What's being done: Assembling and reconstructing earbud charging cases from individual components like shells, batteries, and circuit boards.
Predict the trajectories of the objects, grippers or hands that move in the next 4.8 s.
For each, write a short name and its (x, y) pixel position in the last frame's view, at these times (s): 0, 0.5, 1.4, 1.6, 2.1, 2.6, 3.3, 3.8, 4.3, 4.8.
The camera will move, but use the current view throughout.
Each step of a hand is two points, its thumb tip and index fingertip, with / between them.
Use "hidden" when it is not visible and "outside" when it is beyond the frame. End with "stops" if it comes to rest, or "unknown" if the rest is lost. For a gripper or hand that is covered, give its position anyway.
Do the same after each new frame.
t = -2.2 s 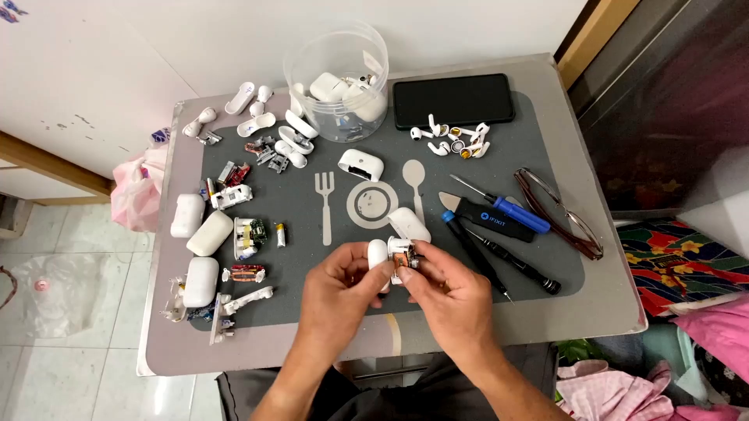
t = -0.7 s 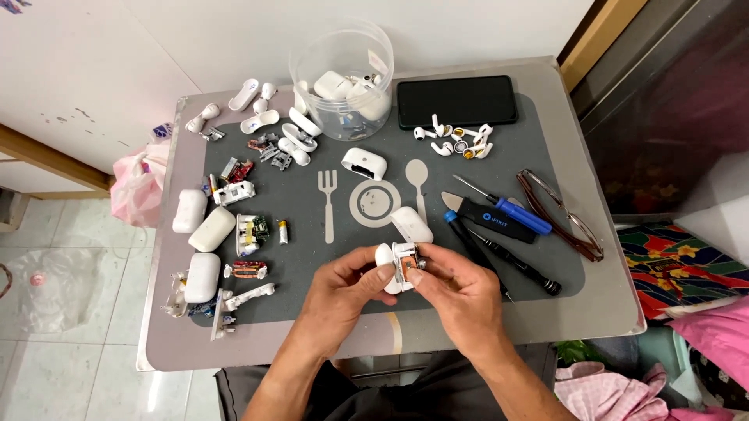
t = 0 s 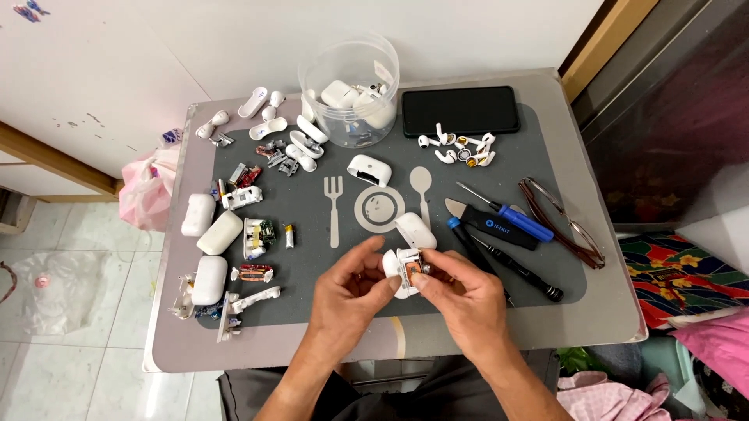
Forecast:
charging case inner assembly with white lid: (404, 271) (406, 275) (404, 274) (403, 272) (400, 270) (404, 271) (397, 269) (395, 272) (394, 275) (347, 283)
left hand: (395, 282)/(384, 240) (399, 291)/(394, 248) (399, 286)/(394, 249) (396, 284)/(393, 248) (390, 282)/(386, 246) (394, 281)/(388, 245) (398, 276)/(387, 243) (395, 275)/(388, 252) (394, 277)/(388, 251) (343, 287)/(329, 258)
right hand: (416, 280)/(418, 250) (416, 284)/(417, 255) (414, 284)/(417, 253) (410, 280)/(416, 250) (412, 288)/(416, 252) (415, 285)/(420, 254) (413, 278)/(415, 252) (410, 284)/(412, 256) (410, 286)/(415, 260) (440, 249)/(452, 216)

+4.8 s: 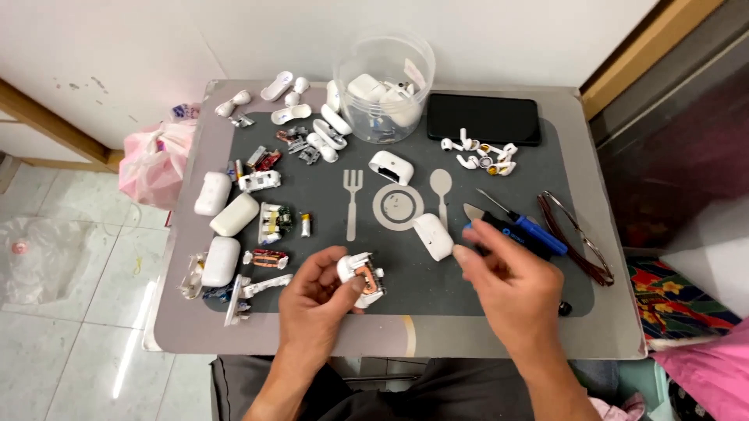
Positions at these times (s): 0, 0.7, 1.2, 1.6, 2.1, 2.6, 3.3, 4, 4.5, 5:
charging case inner assembly with white lid: (363, 278) (364, 278) (364, 275) (363, 277) (365, 276) (364, 278) (371, 277) (385, 288) stops
white charging case outer shell: (433, 236) (423, 244) (399, 259) (398, 263) (392, 268) (389, 273) (387, 279) (389, 301) stops
left hand: (359, 282)/(346, 252) (362, 280)/(353, 252) (362, 277)/(355, 249) (364, 276)/(355, 250) (368, 277)/(360, 252) (373, 279)/(366, 255) (368, 283)/(372, 270) (382, 322)/(395, 282) (385, 313)/(388, 269) (390, 323)/(390, 278)
right hand: (462, 252)/(477, 222) (430, 267)/(440, 224) (401, 290)/(412, 239) (395, 295)/(411, 250) (392, 300)/(403, 258) (394, 291)/(402, 257) (388, 298)/(402, 250) (406, 320)/(399, 258) (399, 305)/(397, 265) (404, 308)/(400, 281)

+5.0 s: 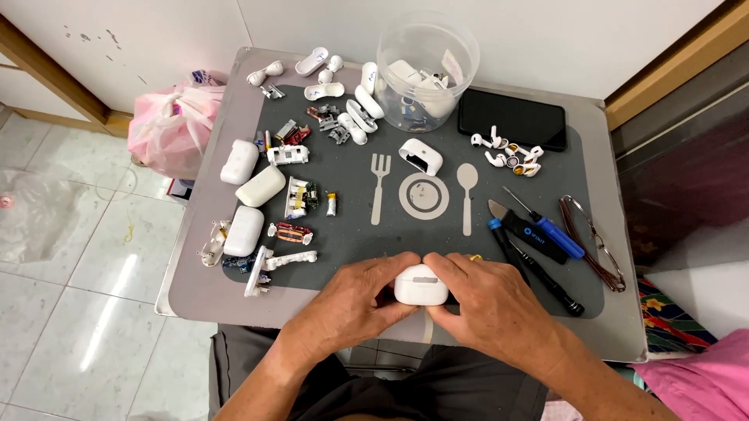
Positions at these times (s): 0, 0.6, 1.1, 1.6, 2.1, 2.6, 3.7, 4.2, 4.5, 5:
charging case inner assembly with white lid: (419, 276) (394, 266) (387, 251) (391, 260) (392, 265) (389, 276) (382, 290) (400, 298) (405, 298) (408, 289)
white charging case outer shell: (421, 289) (403, 275) (401, 257) (409, 270) (405, 279) (396, 296) (385, 300) (400, 304) (406, 302) (408, 301)
left hand: (419, 306)/(423, 262) (408, 293)/(399, 253) (388, 271)/(391, 233) (374, 257)/(393, 243) (367, 256)/(379, 239) (369, 274)/(371, 247) (386, 297)/(389, 272) (400, 321)/(411, 279) (414, 318)/(427, 269) (403, 296)/(398, 305)
right hand: (429, 294)/(430, 266) (402, 298)/(397, 263) (411, 267)/(401, 244) (417, 274)/(400, 257) (413, 286)/(398, 264) (398, 309)/(394, 276) (380, 317)/(391, 293) (393, 314)/(400, 294) (393, 318)/(395, 286) (408, 316)/(407, 288)

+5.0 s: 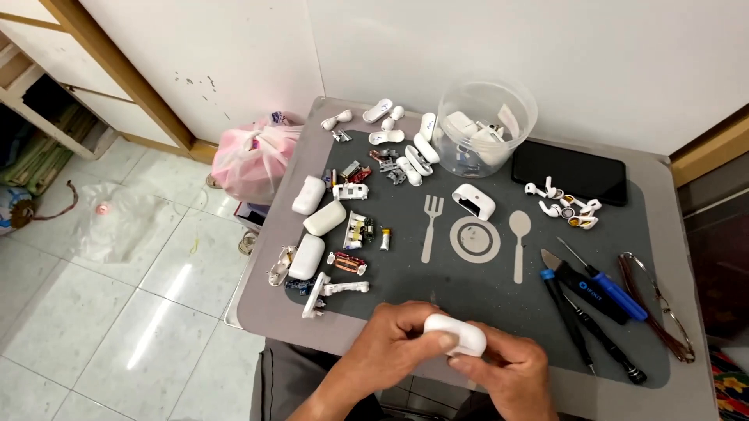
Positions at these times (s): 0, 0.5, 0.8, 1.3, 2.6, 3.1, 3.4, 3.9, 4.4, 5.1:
charging case inner assembly with white lid: (455, 330) (454, 329) (447, 339) (453, 335) (448, 340) (450, 357) (460, 334) (453, 338) (445, 345) (454, 337)
white charging case outer shell: (455, 341) (454, 340) (447, 355) (451, 350) (447, 355) (449, 369) (460, 344) (452, 352) (444, 358) (452, 352)
left hand: (453, 336)/(447, 344) (445, 330)/(456, 324) (433, 303)/(399, 338) (439, 310)/(405, 339) (437, 318)/(418, 346) (453, 352)/(437, 360) (460, 344)/(462, 342) (440, 321)/(454, 340) (440, 307)/(407, 342) (447, 323)/(449, 344)
right hand: (453, 358)/(453, 329) (456, 351)/(454, 330) (448, 368)/(446, 336) (451, 364)/(457, 327) (443, 367)/(443, 350) (444, 380)/(443, 360) (455, 358)/(451, 344) (446, 366)/(442, 341) (439, 372)/(443, 347) (446, 363)/(444, 344)

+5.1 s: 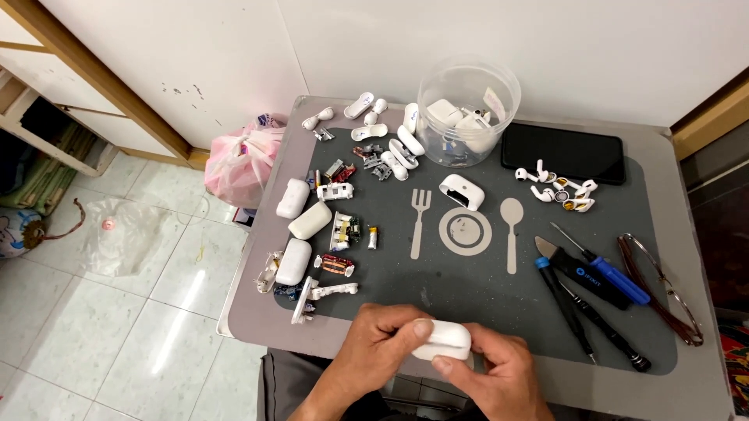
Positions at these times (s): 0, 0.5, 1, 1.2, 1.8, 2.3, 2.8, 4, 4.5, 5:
charging case inner assembly with white lid: (442, 334) (434, 344) (439, 337) (439, 339) (440, 336) (433, 343) (441, 332) (432, 341) (426, 348) (429, 345)
white charging case outer shell: (441, 350) (432, 359) (439, 348) (439, 349) (440, 347) (433, 359) (442, 342) (433, 352) (425, 361) (427, 359)
left hand: (431, 322)/(436, 342) (414, 306)/(378, 341) (399, 314)/(430, 323) (398, 315)/(428, 307) (428, 331)/(439, 327) (421, 296)/(434, 335) (438, 338)/(439, 333) (427, 343)/(438, 340) (419, 310)/(425, 345) (422, 307)/(421, 338)
right hand: (437, 361)/(436, 341) (432, 372)/(438, 358) (437, 361)/(437, 340) (438, 361)/(440, 343) (439, 358)/(439, 334) (435, 372)/(437, 353) (443, 353)/(436, 334) (436, 366)/(426, 353) (432, 374)/(429, 360) (431, 372)/(431, 358)

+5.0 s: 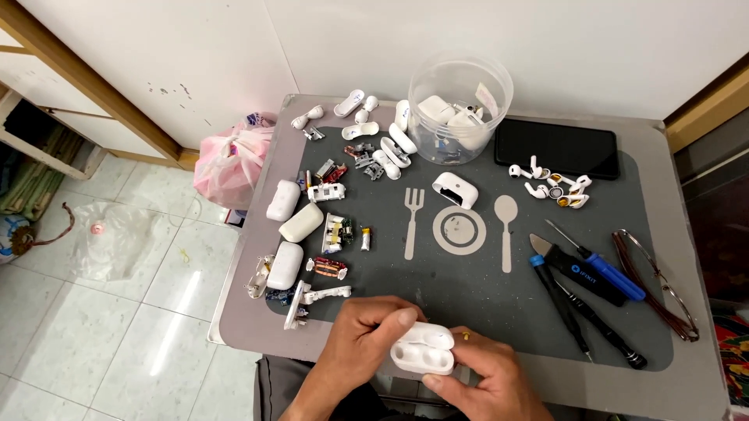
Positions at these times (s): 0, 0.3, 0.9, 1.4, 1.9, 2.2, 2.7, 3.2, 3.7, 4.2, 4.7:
charging case inner assembly with white lid: (424, 349) (425, 347) (433, 331) (430, 335) (431, 329) (430, 336) (425, 347) (439, 341) (426, 330) (421, 310) (435, 149)
white charging case outer shell: (423, 363) (424, 361) (434, 345) (429, 350) (432, 346) (430, 352) (427, 364) (441, 352) (433, 339) (426, 317) (436, 154)
left hand: (416, 310)/(416, 341) (409, 307)/(399, 348) (428, 332)/(429, 336) (415, 303)/(380, 335) (418, 319)/(424, 337) (415, 306)/(383, 339) (409, 302)/(378, 348) (438, 354)/(435, 349) (436, 343)/(427, 343) (422, 330)/(416, 293) (417, 170)/(428, 139)
right hand: (426, 375)/(426, 360) (429, 374)/(426, 359) (439, 359)/(426, 336) (438, 361)/(431, 356) (439, 358)/(433, 354) (438, 359)/(430, 349) (435, 374)/(441, 374) (450, 357)/(436, 342) (440, 339)/(430, 331) (435, 322)/(421, 315) (460, 326)/(445, 316)

